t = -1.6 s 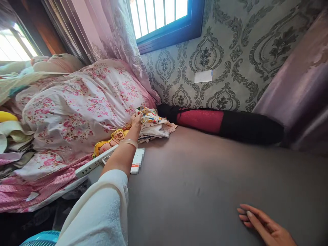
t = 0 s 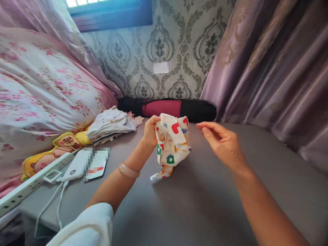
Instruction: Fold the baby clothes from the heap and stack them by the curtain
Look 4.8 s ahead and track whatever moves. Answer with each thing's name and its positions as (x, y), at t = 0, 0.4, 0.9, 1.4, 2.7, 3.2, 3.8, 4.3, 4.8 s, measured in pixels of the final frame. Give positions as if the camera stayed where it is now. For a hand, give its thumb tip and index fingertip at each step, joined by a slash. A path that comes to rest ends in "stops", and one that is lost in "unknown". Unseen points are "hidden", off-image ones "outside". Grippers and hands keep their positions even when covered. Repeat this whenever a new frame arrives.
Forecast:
white baby shirt with colorful letter print: (172, 143) (181, 154) (183, 159) (183, 156) (206, 144) (209, 117) (219, 125) (212, 117) (210, 118)
left hand: (161, 117)/(166, 119) (175, 126)/(175, 129) (174, 135)/(175, 133) (166, 146)/(161, 143) (174, 81)/(172, 85) (178, 79)/(177, 81) (197, 81)/(189, 85) (190, 79)/(183, 83) (182, 72)/(180, 77)
right hand: (203, 129)/(197, 127) (191, 132)/(190, 135) (191, 135)/(191, 134) (190, 130)/(190, 132) (283, 90)/(269, 95) (258, 80)/(251, 89) (273, 82)/(264, 93) (262, 81)/(260, 89) (256, 75)/(252, 85)

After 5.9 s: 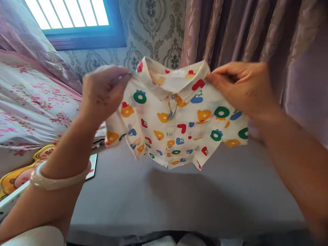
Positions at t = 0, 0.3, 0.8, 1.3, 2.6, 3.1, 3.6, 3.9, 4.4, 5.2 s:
white baby shirt with colorful letter print: (173, 120) (173, 152) (172, 167) (171, 165) (169, 160) (170, 160) (171, 160) (170, 160) (170, 153) (167, 153)
left hand: (131, 78)/(133, 76) (141, 94)/(142, 94) (154, 127)/(154, 128) (155, 131)/(156, 131) (152, 129)/(150, 133) (147, 132)/(143, 134) (139, 132)/(139, 134) (141, 133)/(140, 134) (139, 148)/(136, 153) (137, 161)/(133, 162)
right hand: (207, 76)/(205, 80) (196, 91)/(195, 95) (182, 128)/(182, 130) (179, 132)/(180, 133) (184, 130)/(183, 132) (185, 130)/(190, 133) (194, 131)/(196, 132) (195, 132)/(195, 133) (201, 147)/(202, 151) (196, 162)/(202, 168)

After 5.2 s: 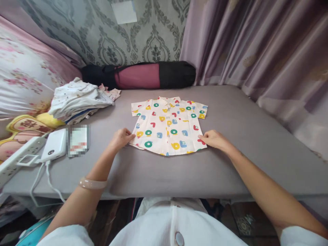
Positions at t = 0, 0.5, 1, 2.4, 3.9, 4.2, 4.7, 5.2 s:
left hand: (134, 135)/(130, 136) (169, 127)/(166, 120) (159, 109)/(156, 105) (169, 138)/(167, 125) (201, 112)/(202, 112) (198, 105)/(198, 105) (187, 102)/(185, 101) (178, 108)/(174, 105)
right hand: (199, 137)/(205, 143) (173, 129)/(175, 121) (175, 110)/(179, 106) (192, 135)/(195, 124) (198, 135)/(201, 127) (197, 137)/(203, 123) (195, 142)/(200, 121) (192, 147)/(188, 129)

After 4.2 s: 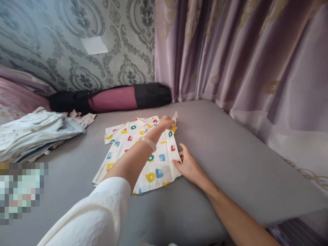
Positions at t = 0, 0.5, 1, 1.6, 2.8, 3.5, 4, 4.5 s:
left hand: (174, 123)/(174, 124) (162, 122)/(159, 122) (154, 129)/(150, 126) (152, 132)/(146, 123) (150, 135)/(153, 135) (144, 134)/(146, 131) (131, 149)/(127, 141) (112, 162)/(113, 154)
right hand: (174, 160)/(179, 143) (171, 168)/(174, 143) (168, 175)/(162, 154) (161, 145)/(160, 136) unknown

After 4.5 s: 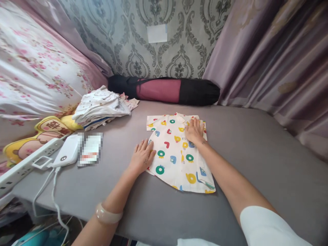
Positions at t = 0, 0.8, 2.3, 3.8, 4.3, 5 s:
white baby shirt with colorful letter print: (178, 150) (178, 151) (181, 151) (185, 152) stops
left hand: (154, 151)/(153, 143) (148, 147)/(149, 145) (156, 149)/(157, 150) (164, 157)/(165, 155) (165, 159)/(167, 152) (168, 167)/(171, 155)
right hand: (186, 126)/(191, 120) (167, 119)/(168, 118) (175, 119)/(173, 118) (181, 131)/(176, 127) (171, 125)/(170, 120) (166, 121)/(169, 116)

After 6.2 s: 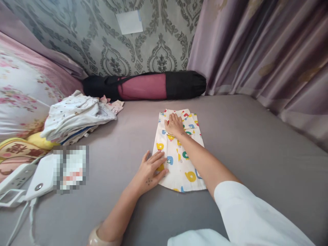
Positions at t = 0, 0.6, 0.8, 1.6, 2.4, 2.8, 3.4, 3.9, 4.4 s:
right hand: (166, 121)/(171, 115) (179, 119)/(185, 114) unknown

